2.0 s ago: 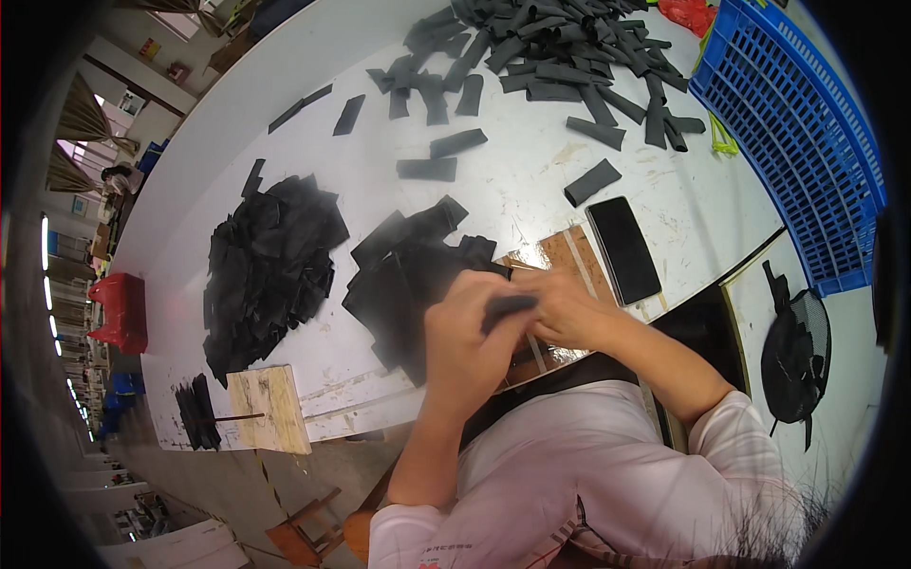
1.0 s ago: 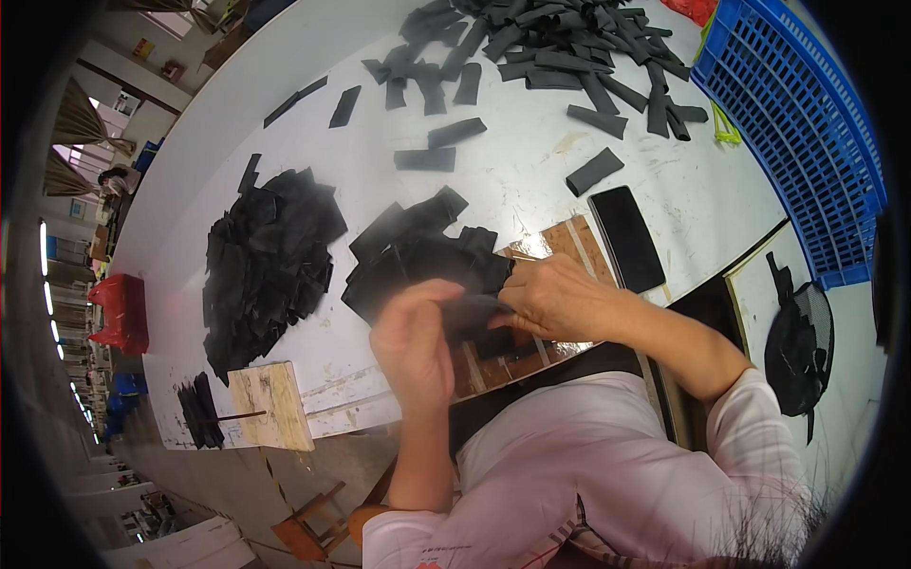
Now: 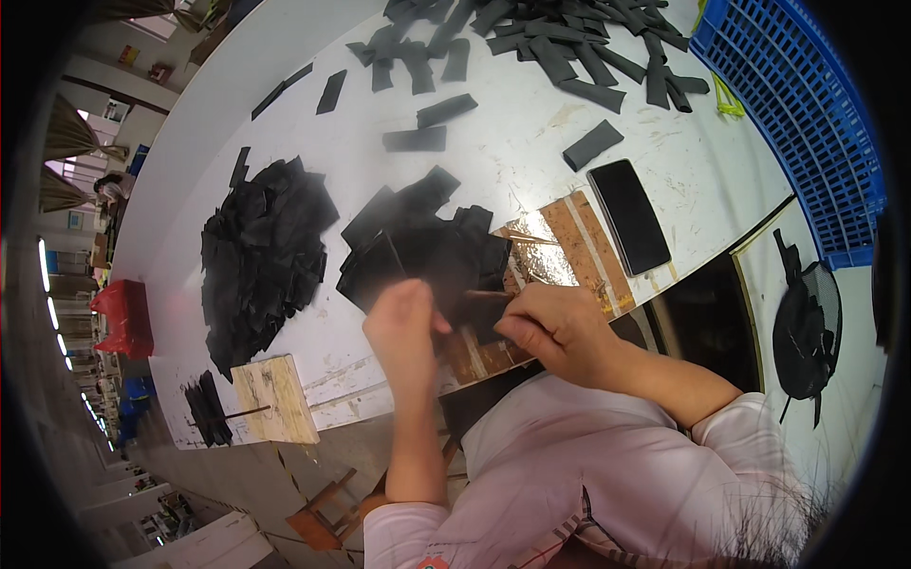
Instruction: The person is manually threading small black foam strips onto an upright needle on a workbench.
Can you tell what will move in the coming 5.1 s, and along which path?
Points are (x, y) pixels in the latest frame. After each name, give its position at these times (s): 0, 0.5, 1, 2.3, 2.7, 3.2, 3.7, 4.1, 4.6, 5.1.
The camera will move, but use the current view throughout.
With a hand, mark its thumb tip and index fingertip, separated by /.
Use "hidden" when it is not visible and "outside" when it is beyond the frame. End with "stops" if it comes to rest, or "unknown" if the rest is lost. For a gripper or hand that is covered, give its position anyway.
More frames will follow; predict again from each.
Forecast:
black fabric sleeve: (441, 294) (466, 326) (466, 344) (484, 336) (502, 351) (487, 355) (482, 290) (485, 293) (451, 297) (447, 301)
left hand: (428, 289)/(428, 288) (449, 329)/(439, 321) (451, 351)/(433, 330) (488, 347)/(451, 319) (504, 368)/(497, 326) (462, 366)/(445, 334) (448, 287)/(465, 246) (452, 294)/(447, 262) (426, 304)/(428, 259) (421, 299)/(428, 272)
right hand: (501, 332)/(514, 321) (492, 322)/(491, 314) (481, 340)/(487, 349) (504, 325)/(510, 327) (513, 334)/(520, 335) (511, 329)/(519, 324) (487, 257)/(507, 283) (480, 266)/(497, 283) (462, 271)/(479, 289) (459, 278)/(481, 292)

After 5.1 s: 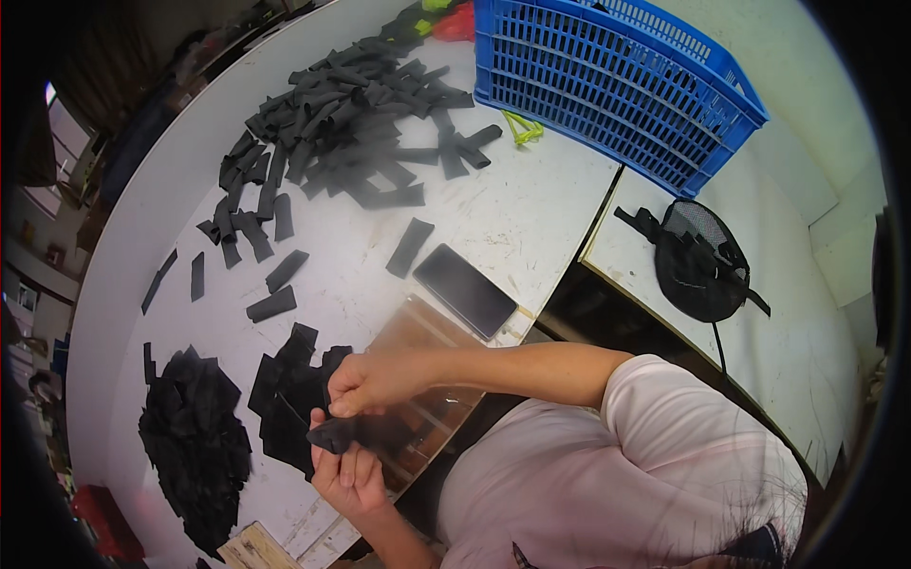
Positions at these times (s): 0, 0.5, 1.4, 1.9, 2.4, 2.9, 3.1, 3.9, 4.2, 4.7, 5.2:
black fabric sleeve: (335, 434) (345, 419) (354, 408) (357, 416) (352, 419) (347, 429) (348, 428) hidden hidden hidden hidden
black fabric sleeve: hidden hidden hidden hidden hidden hidden hidden (318, 452) (349, 465) (365, 468) (364, 478)
left hand: (315, 440)/(312, 416) (334, 435)/(313, 406) (364, 408)/(353, 407) (361, 413)/(349, 407) (322, 440)/(318, 425) (304, 452)/(309, 442) (308, 445)/(315, 438) (286, 433)/(281, 432) (334, 502)/(325, 479) (358, 487)/(352, 482) (359, 479)/(345, 477)
right hand: (332, 414)/(356, 417) (348, 403)/(363, 408) (378, 412)/(381, 401) (382, 405)/(384, 396) (373, 415)/(378, 398) (377, 423)/(390, 405) (379, 420)/(388, 403) (368, 468)/(367, 466) (341, 442)/(333, 444) (368, 457)/(380, 448) (377, 473)/(370, 466)

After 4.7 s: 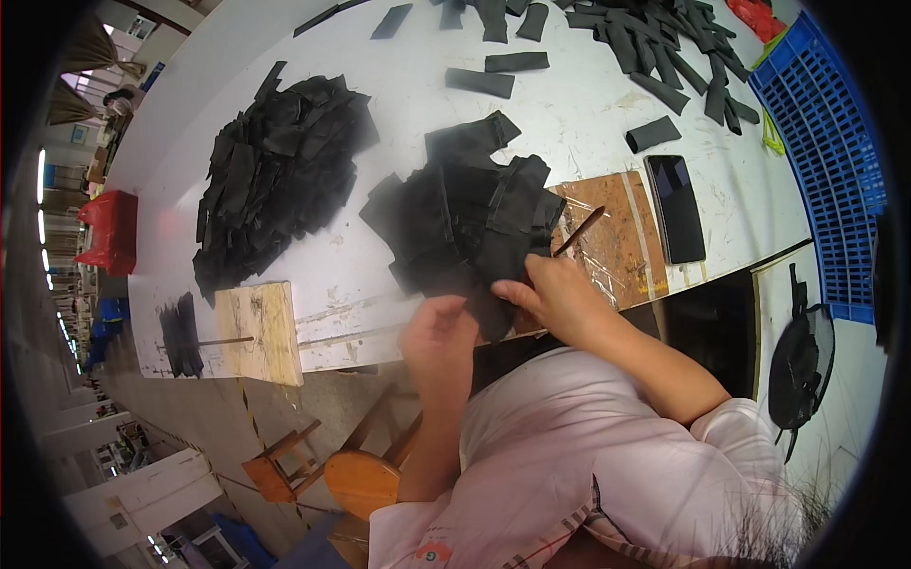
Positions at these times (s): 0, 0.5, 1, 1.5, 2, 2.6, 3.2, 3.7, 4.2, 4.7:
black fabric sleeve: (491, 296) (492, 305) (498, 285) (546, 337) (565, 231) (560, 249) (566, 231) (556, 237) (577, 232) (557, 238)
left hand: (470, 312)/(466, 302) (475, 303)/(465, 292) (470, 294)/(462, 277) (527, 364)/(523, 297) (513, 213)/(549, 179) (536, 244)/(534, 196) (532, 234)/(514, 197) (524, 245)/(518, 228) (587, 233)/(584, 219) (519, 235)/(525, 217)
right hand: (504, 287)/(517, 286) (504, 309)/(505, 298) (504, 288)/(506, 302) (535, 309)/(531, 316) (596, 195)/(602, 224) (557, 216)/(566, 236) (560, 219)/(560, 239) (562, 260)/(580, 245) (566, 252)/(582, 245) (563, 262)/(578, 250)

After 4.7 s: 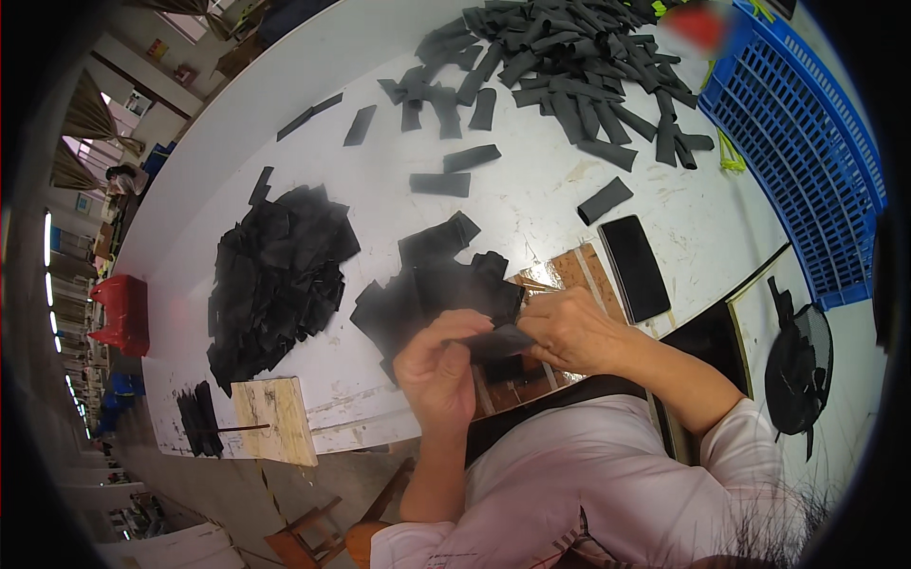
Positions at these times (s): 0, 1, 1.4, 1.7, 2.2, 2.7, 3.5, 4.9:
black fabric sleeve: (494, 341) (556, 145) stops
black fabric sleeve: hidden (447, 370) (464, 363) (465, 364) (465, 376) (468, 383) (513, 382) (551, 301)
left hand: (458, 347)/(465, 329) (423, 393)/(430, 390) (432, 415)/(427, 386) (446, 401)/(443, 384) (473, 390)/(467, 388) (465, 392)/(454, 376) (513, 392)/(502, 360) (527, 316)/(518, 288)
right hand: (518, 349)/(530, 336) (464, 363)/(453, 377) (477, 366)/(463, 373) (470, 365)/(463, 375) (478, 396)/(476, 376) (477, 381)/(478, 386) (516, 369)/(519, 368) (528, 284)/(525, 287)

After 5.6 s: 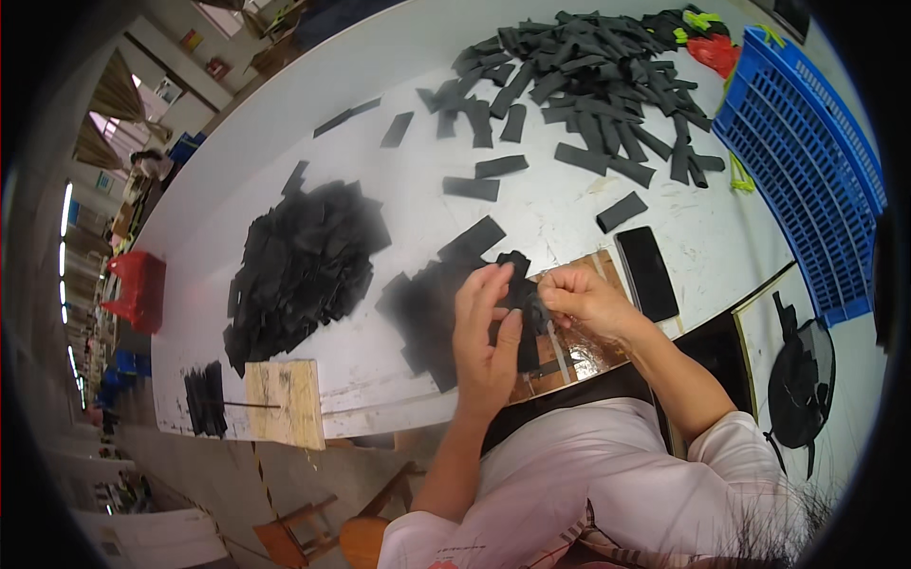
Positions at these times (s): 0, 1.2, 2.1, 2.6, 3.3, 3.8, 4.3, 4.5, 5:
black fabric sleeve: (522, 303) (525, 318) (585, 199) hidden hidden hidden hidden hidden hidden
black fabric sleeve: hidden hidden hidden hidden (464, 318) (437, 317) (462, 315) stops
left hand: (514, 315)/(508, 280) (540, 313)/(539, 301) (425, 294)/(417, 285) (391, 304)/(385, 309) (443, 319)/(444, 316) (401, 339)/(403, 335) (483, 350)/(486, 339) (497, 363)/(484, 349) (491, 369)/(494, 369)
right hand: (542, 292)/(548, 310) (539, 323)/(550, 317) (567, 236)/(568, 259) (520, 373)/(527, 375) (469, 312)/(476, 315) (480, 306)/(481, 301) (496, 351)/(503, 343) (518, 354)/(517, 345) (520, 360)/(512, 356)

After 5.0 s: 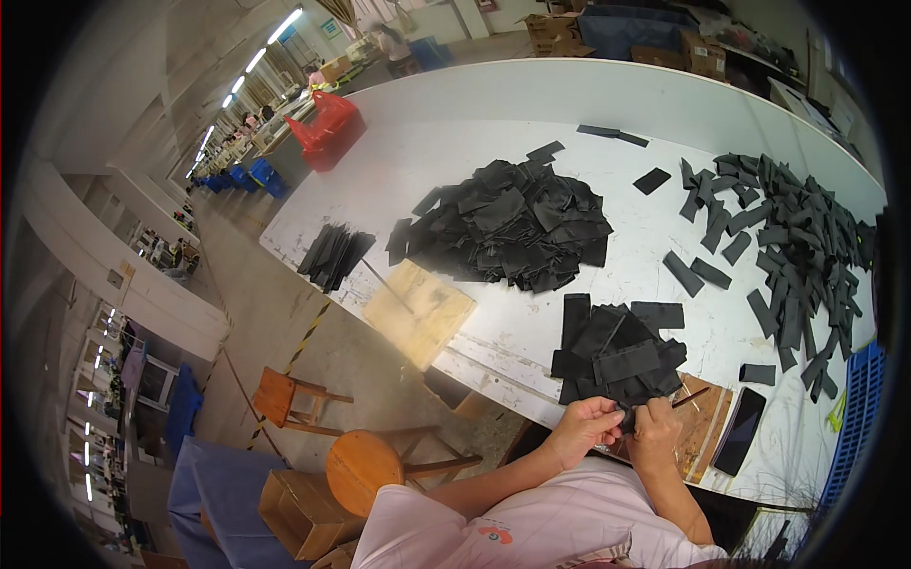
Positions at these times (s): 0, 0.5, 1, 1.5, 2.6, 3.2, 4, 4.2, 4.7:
left hand: (618, 414)/(619, 415) (616, 411)/(618, 410) (607, 407)/(609, 400) (617, 400)/(616, 395) (614, 402)/(614, 396) (609, 397)/(611, 383) (616, 392)/(617, 376) (618, 405)/(627, 387) (625, 406)/(636, 384)
right hand: (637, 423)/(637, 416) (636, 422)/(638, 408) (627, 414)/(630, 408) (615, 410)/(626, 392) (622, 407)/(626, 400) (627, 397)/(627, 394) (634, 390)/(634, 403) (639, 394)/(637, 405) (638, 397)/(641, 401)

